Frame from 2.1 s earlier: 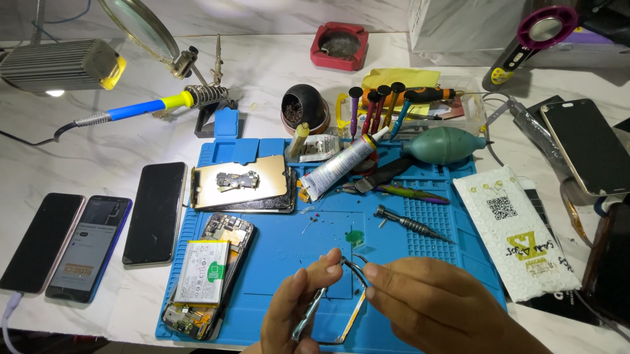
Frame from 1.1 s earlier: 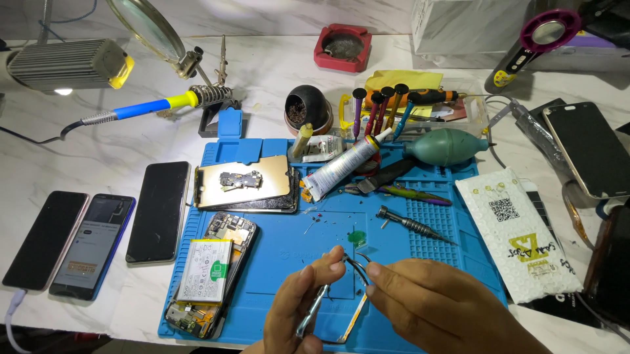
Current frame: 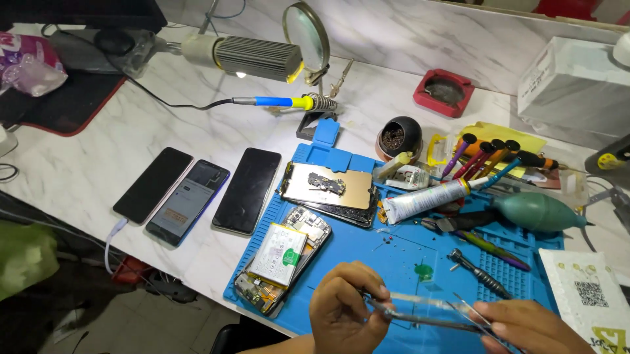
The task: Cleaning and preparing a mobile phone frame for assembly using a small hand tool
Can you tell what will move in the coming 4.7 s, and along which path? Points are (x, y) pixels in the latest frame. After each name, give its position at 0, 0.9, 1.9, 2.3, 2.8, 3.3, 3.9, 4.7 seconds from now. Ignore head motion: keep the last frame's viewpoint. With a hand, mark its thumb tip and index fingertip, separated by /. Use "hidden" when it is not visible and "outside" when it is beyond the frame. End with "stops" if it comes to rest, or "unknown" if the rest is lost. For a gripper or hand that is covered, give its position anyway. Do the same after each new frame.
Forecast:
metal phone frame: (423, 313) (420, 322) (472, 288) (469, 323) (440, 313) (442, 313) (443, 312) (459, 328)
metal tweezers: (487, 329) hidden outside (561, 326) (513, 324) (504, 308) (499, 327) (539, 339)
left hand: (390, 301)/(362, 316) (394, 309)/(430, 311) (396, 279)/(400, 293) (441, 319)/(465, 319) (426, 314)/(450, 286) (411, 297)/(443, 308) (412, 299)/(440, 311) (421, 310)/(449, 328)

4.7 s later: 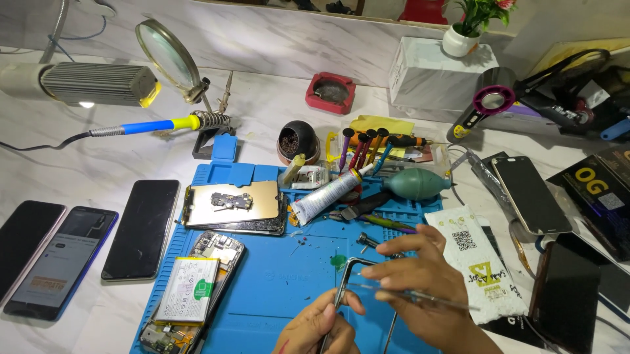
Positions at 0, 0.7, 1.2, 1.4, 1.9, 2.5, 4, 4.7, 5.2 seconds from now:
metal phone frame: (364, 307) (359, 304) (357, 303) (357, 303) (356, 302) (365, 309) (359, 308) (380, 316) (376, 315)
metal tweezers: (418, 296) (408, 304) (405, 308) (405, 305) (407, 316) (437, 298) (414, 321) (469, 296) (543, 234)
left hand: (334, 301)/(361, 308) (330, 300)/(356, 306) (327, 300)/(354, 305) (328, 300)/(354, 306) (328, 299)/(356, 304) (334, 307)/(363, 315) (334, 303)/(361, 310) (347, 311)/(373, 322) (343, 311)/(371, 318)
right hand: (380, 290)/(386, 284) (371, 287)/(371, 293) (369, 287)/(367, 296) (372, 287)/(369, 296) (378, 291)/(365, 300) (391, 280)/(395, 287) (384, 281)/(373, 294) (425, 249)/(433, 264) (491, 207)/(510, 212)

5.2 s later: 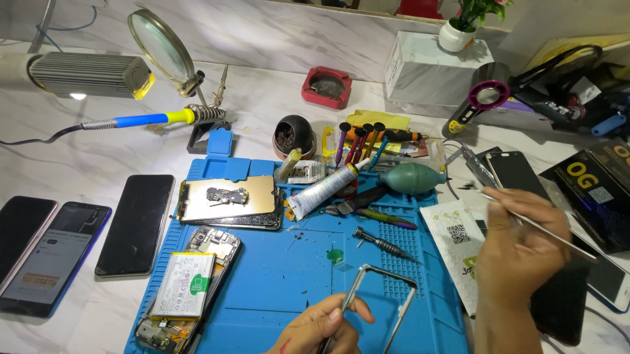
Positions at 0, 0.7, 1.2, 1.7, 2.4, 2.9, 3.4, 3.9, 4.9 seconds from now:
metal phone frame: (374, 310) (326, 284) (328, 291) (333, 294) (327, 288) (331, 290) (332, 291) (331, 292) (346, 300)
metal tweezers: (539, 227) (378, 273) (375, 290) (380, 292) (392, 285) (377, 261) (383, 261) (381, 251) (373, 304)
left hand: (341, 307)/(369, 313) (287, 277)/(305, 265) (296, 276)/(313, 268) (302, 277)/(320, 271) (296, 274)/(312, 265) (299, 275)/(316, 269) (301, 276)/(318, 269) (297, 273)/(312, 280) (323, 280)/(337, 292)
right hand: (488, 201)/(507, 206) (355, 268)/(354, 262) (365, 280)/(353, 275) (363, 287)/(358, 279) (381, 281)/(376, 280) (370, 268)/(367, 264) (361, 257)/(365, 259) (365, 250)/(364, 259) (346, 291)/(350, 289)

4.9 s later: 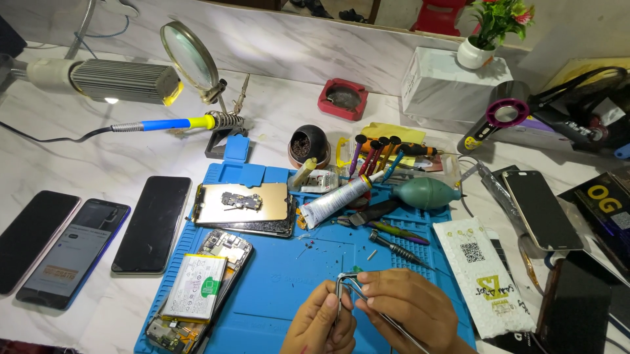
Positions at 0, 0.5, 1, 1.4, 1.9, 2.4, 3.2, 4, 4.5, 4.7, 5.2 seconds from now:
metal tweezers: (389, 320) (403, 318) (409, 319) (404, 323) (400, 339) (409, 349) outside (401, 338) (406, 342) (405, 348) (408, 343)
left hand: (336, 291)/(349, 304) (338, 290)/(349, 307) (338, 289)/(348, 307) (337, 290)/(348, 307) (336, 292)/(346, 306) (332, 299)/(344, 311) (335, 292)/(345, 307) (339, 292)/(352, 263) stops
right hand: (361, 304)/(366, 302) (366, 301)/(371, 302) (371, 299)/(381, 301) (363, 302)/(375, 305) (364, 306)/(365, 304) (382, 311)/(394, 318) (391, 305)/(391, 307) (362, 300)/(377, 304) (362, 302)/(376, 307) (362, 305)/(375, 309) (372, 304)/(386, 306)

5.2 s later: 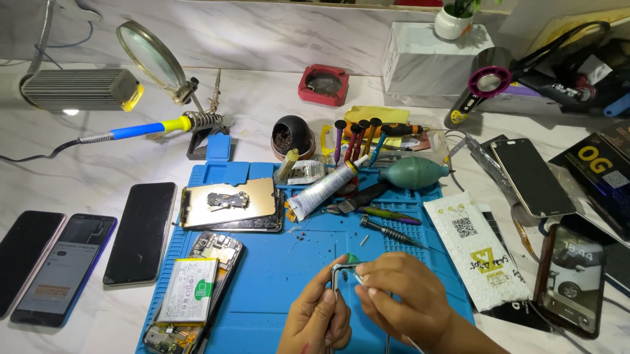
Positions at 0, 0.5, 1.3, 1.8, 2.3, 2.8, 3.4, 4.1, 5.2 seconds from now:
metal tweezers: (399, 329) (391, 332) (398, 343) (389, 340) (390, 339) (391, 339) (397, 308) (391, 303) (392, 304)
opened phone with exposed battery: (194, 294) (194, 294) (194, 294) (194, 294) (194, 294) (194, 294) (194, 294) (202, 288) (237, 286)
left hand: (334, 290)/(344, 256) (335, 292)/(344, 256) (335, 291)/(346, 256) (338, 293)/(346, 257) (338, 291)/(349, 258) (337, 289)/(349, 259) (324, 307)/(321, 252) (222, 314)/(191, 247) (223, 333)/(234, 243)
right hand: (362, 293)/(375, 295) (347, 293)/(364, 299) (353, 295)/(368, 298) (346, 296)/(359, 299) (362, 293)/(374, 296) (349, 295)/(363, 297) (380, 315)/(388, 305) (371, 313)/(377, 296) (370, 308)/(378, 299)

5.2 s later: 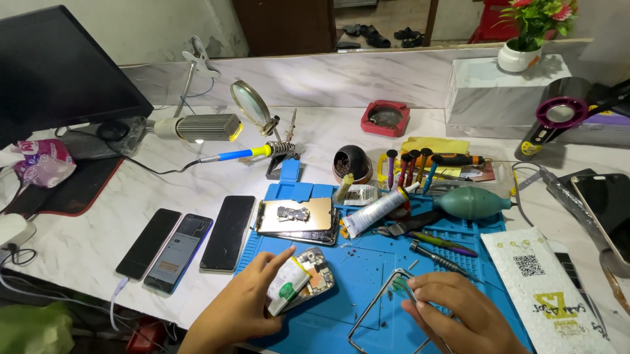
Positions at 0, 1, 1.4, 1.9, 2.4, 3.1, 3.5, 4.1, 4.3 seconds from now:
metal phone frame: (396, 315) (395, 315) (394, 318) (393, 304) (400, 277) (388, 270) (374, 258) (383, 266) (383, 273)
metal tweezers: (425, 317) (431, 327) (432, 330) (424, 316) hidden hidden hidden (391, 267) (389, 273)
opened phone with exposed battery: (293, 282) (289, 268) (289, 268) (287, 259) stops
left hand: (280, 320)/(295, 247) (269, 288)/(302, 226) (269, 295)/(296, 233) (337, 312)/(355, 245) (392, 278)/(408, 265) (380, 265)/(381, 261) (370, 245)/(369, 243) (380, 257)/(376, 257) (379, 263)/(374, 263)
right hand: (405, 318)/(411, 308) (403, 312)/(415, 306) (403, 315)/(415, 311) (401, 306)/(409, 298) (416, 290)/(408, 281) (387, 284)/(390, 277) (373, 277)/(369, 266) (382, 285)/(385, 280) (383, 289)/(388, 287)

